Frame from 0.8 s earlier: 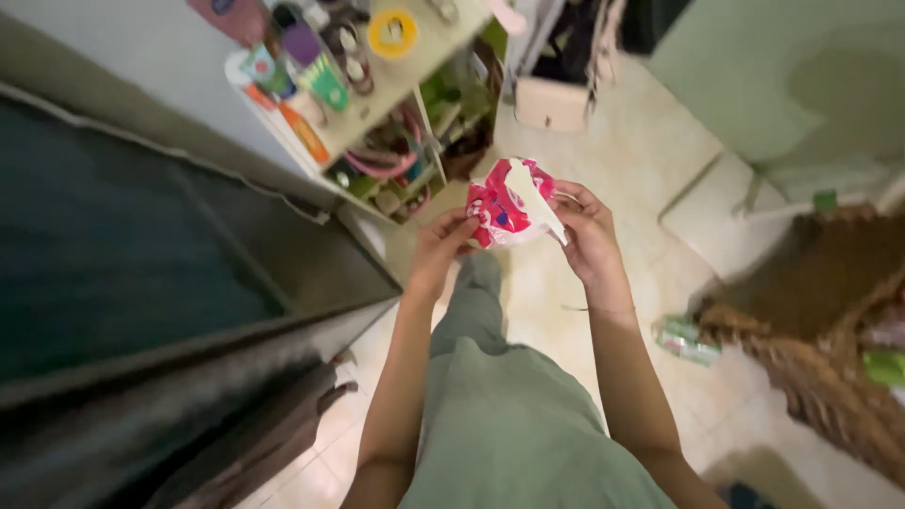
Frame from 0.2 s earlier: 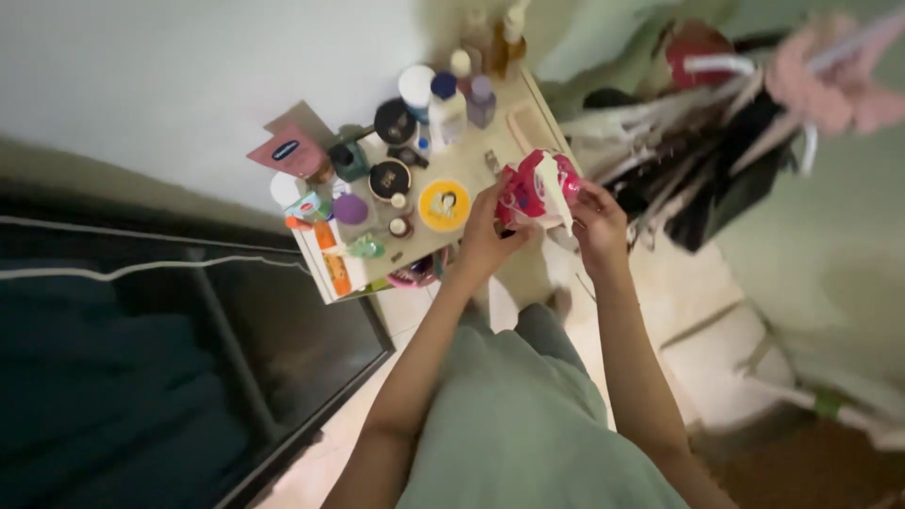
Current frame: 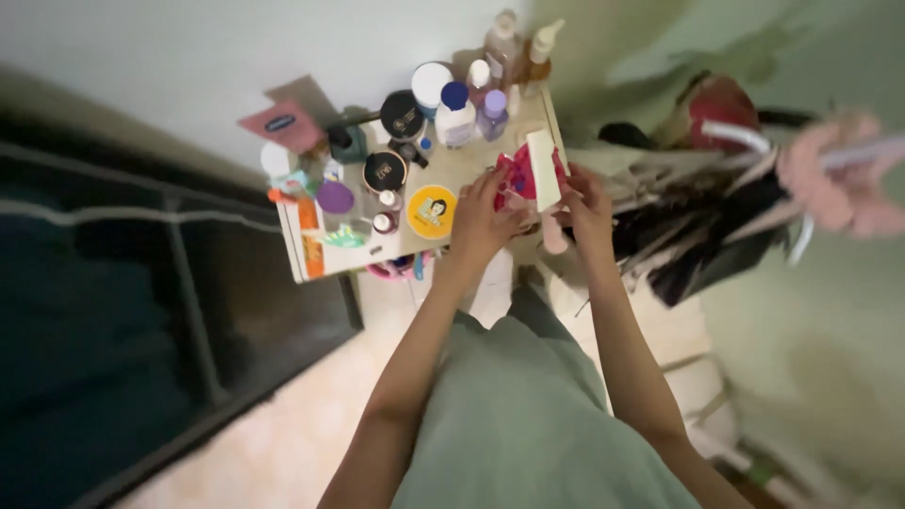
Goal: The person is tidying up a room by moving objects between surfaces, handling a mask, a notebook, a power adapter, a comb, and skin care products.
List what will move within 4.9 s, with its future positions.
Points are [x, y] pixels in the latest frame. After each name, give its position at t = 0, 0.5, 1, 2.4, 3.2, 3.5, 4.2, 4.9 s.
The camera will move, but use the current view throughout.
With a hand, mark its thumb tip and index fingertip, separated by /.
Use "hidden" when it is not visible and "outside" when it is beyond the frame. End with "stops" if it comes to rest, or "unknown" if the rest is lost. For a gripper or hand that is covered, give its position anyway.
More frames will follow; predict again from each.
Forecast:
pink and white wipes packet: [533, 175] [525, 153] [527, 154] [532, 222] hidden hidden hidden hidden
left hand: [524, 215]/[505, 163] [527, 197]/[493, 153] [532, 194]/[490, 153] [447, 348]/[417, 339] outside outside outside outside
right hand: [567, 189]/[569, 167] [552, 166]/[542, 152] [552, 158]/[544, 134] [433, 299]/[407, 292] outside outside outside outside

